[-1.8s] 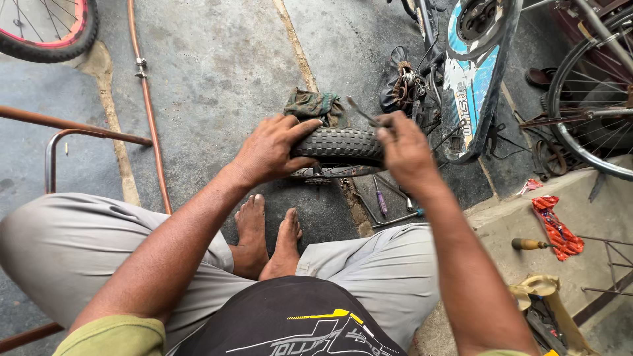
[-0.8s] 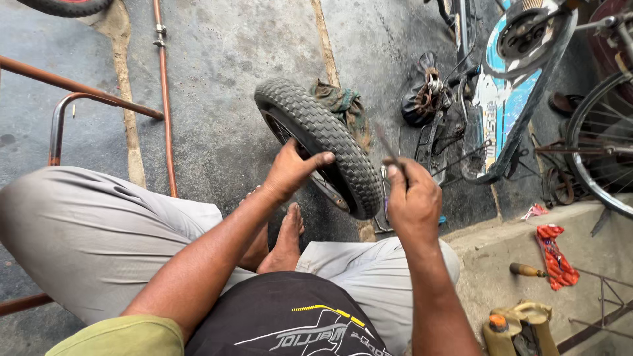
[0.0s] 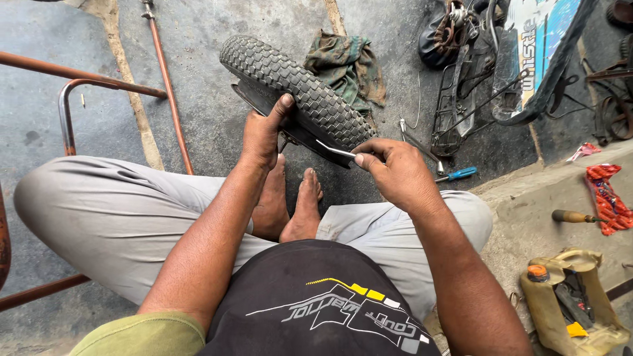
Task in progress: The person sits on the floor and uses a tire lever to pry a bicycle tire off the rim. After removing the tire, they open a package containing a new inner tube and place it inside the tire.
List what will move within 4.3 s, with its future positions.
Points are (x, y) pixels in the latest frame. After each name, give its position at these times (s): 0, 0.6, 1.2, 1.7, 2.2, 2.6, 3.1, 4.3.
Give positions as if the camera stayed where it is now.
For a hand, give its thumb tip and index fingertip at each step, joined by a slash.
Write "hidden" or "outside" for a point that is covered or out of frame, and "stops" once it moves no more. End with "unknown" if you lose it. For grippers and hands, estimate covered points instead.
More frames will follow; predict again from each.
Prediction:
small bicycle wheel with knobby black tire: (299, 101) (297, 103) (307, 99) (311, 100) (322, 88) (324, 83) (318, 80) (325, 66)
metal tire lever: (337, 150) (331, 154) (329, 143) (338, 135) (362, 99) (355, 93) hidden (386, 72)
left hand: (287, 100)/(286, 96) (292, 106)/(289, 99) (310, 104)/(306, 101) (325, 109)/(323, 97) (350, 109)/(342, 80) (357, 103)/(337, 72) (328, 78)/(333, 71) (315, 42)/(298, 34)
right hand: (358, 158)/(358, 152) (349, 157)/(354, 156) (346, 148)/(349, 149) (348, 139)/(356, 139) (380, 103)/(386, 100) (372, 104)/(377, 107) (354, 110)/(390, 45) (354, 105)/(391, 73)

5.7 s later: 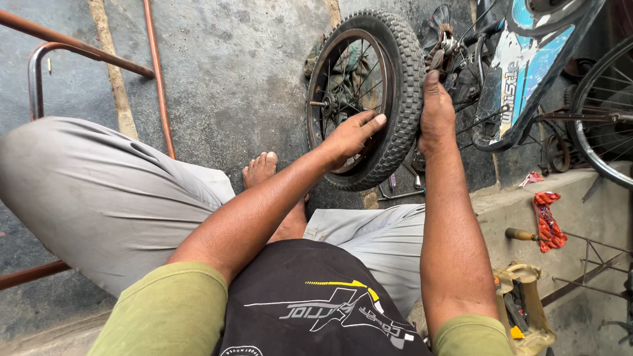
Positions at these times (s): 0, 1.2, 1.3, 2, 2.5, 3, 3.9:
small bicycle wheel with knobby black tire: (364, 101) (346, 97) (346, 95) (323, 101) (329, 90) (352, 104) (309, 101)
left hand: (382, 120)/(384, 123) (364, 77)/(355, 57) (363, 77)/(357, 57) (274, 105)/(255, 112) (239, 71)/(266, 81) (310, 88)/(333, 114) (259, 73)/(270, 80)
right hand: (436, 76)/(414, 78) (380, 121)/(411, 89) (377, 120)/(411, 87) (306, 176)/(307, 142) (305, 151)/(317, 134) (357, 82)/(342, 80) (288, 113)/(275, 92)

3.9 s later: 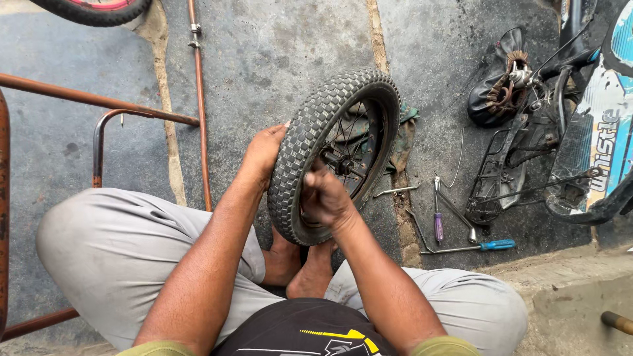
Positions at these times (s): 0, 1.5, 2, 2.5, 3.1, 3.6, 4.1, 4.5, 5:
small bicycle wheel with knobby black tire: (334, 156) (338, 144) (340, 147) (343, 148) (328, 174) (333, 168) (334, 155) (305, 133) (334, 158)
green camouflage rag: (388, 133) (388, 133) (388, 133) (388, 133) (388, 133) (388, 133) (400, 130) (520, 212) outside
left hand: (287, 126)/(300, 130) (296, 125)/(308, 127) (300, 126)/(313, 131) (304, 109)/(326, 125) (289, 151)/(307, 156) (296, 151)/(313, 159) (303, 125)/(318, 140) (279, 124)/(296, 125) (363, 200)/(372, 208)
right hand: (306, 178)/(295, 154) (334, 139)/(318, 127) (369, 102)/(349, 92) (322, 186)/(315, 168) (346, 126)/(326, 138) (383, 148)/(375, 136) (410, 115)/(414, 99) (554, 234)/(547, 208) outside

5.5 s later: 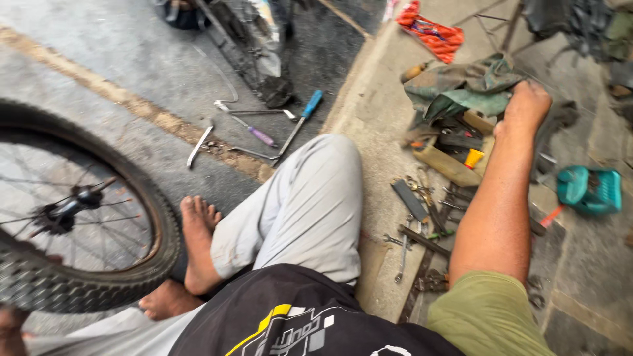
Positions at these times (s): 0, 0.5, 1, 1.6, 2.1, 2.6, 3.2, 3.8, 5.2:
small bicycle wheel with knobby black tire: (71, 208) (84, 192) (98, 190) (82, 210) (72, 220) (137, 241) (85, 216) (86, 191) (69, 186)
green camouflage rag: (463, 89) (391, 108) stops
flat dark gray strip: (409, 200) (409, 200) (270, 111) hidden hidden hidden hidden hidden hidden
left hand: (65, 211)/(90, 209) (14, 214)/(37, 204) (45, 191)/(76, 189) (17, 220)/(41, 209) (9, 227)/(44, 223) (80, 239)/(109, 235) outside/(43, 196) (13, 197)/(39, 185) (3, 200)/(26, 186)
right hand: (514, 81)/(506, 80) (413, 136)/(421, 127) (278, 117)/(284, 103) (20, 173)/(4, 176) (14, 252)/outside (65, 181)/(46, 189) (74, 284)/(57, 268) (16, 138)/outside (57, 250)/(43, 243)

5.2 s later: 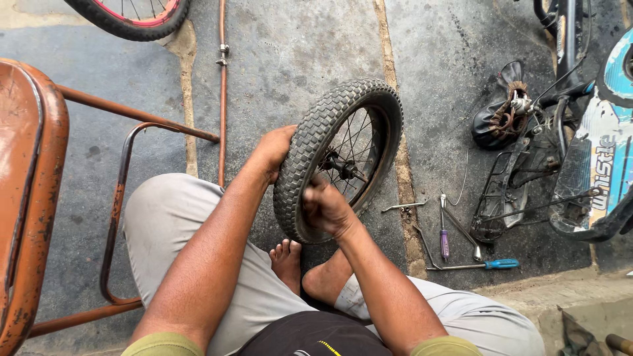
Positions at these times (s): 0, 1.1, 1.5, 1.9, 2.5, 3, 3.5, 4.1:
small bicycle wheel with knobby black tire: (338, 161) (334, 170) (336, 174) (340, 179) (337, 181) (341, 183) (342, 194) (331, 196)
left hand: (298, 128)/(311, 131) (306, 135)/(317, 136) (308, 137)/(320, 139) (311, 138)/(316, 140) (312, 137)/(317, 143) (319, 128)/(330, 143) (330, 149)/(342, 157) (307, 152)/(311, 148)
right hand: (305, 194)/(296, 177) (322, 170)/(304, 162) (397, 116)/(371, 119) (396, 129)/(378, 117) (329, 181)/(315, 163) (302, 240)/(298, 212) (388, 146)/(370, 136) (312, 188)/(298, 181)

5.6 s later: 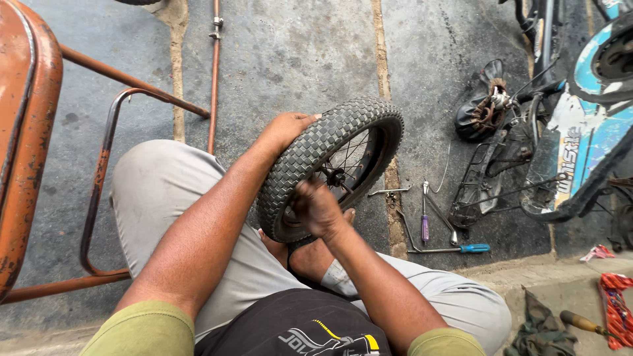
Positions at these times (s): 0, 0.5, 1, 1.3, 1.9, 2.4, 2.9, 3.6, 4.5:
small bicycle wheel with knobby black tire: (331, 170) (346, 165) (343, 164) (341, 160) (338, 166) (339, 160) (341, 163) (359, 169) (349, 158)
left hand: (317, 118)/(317, 125) (335, 113)/(339, 131) (327, 124)/(333, 133) (321, 121)/(327, 129) (311, 129)/(319, 134) (314, 119)/(316, 131) (318, 123)/(322, 133) (338, 130)/(336, 151) (316, 115)/(322, 137)
right hand: (296, 186)/(290, 171) (405, 130)/(378, 117) (400, 127)/(380, 114) (375, 133)/(350, 119) (399, 121)/(380, 106) (372, 128)/(350, 117) (299, 199)/(292, 181) (412, 127)/(396, 113) (354, 145)/(333, 135)

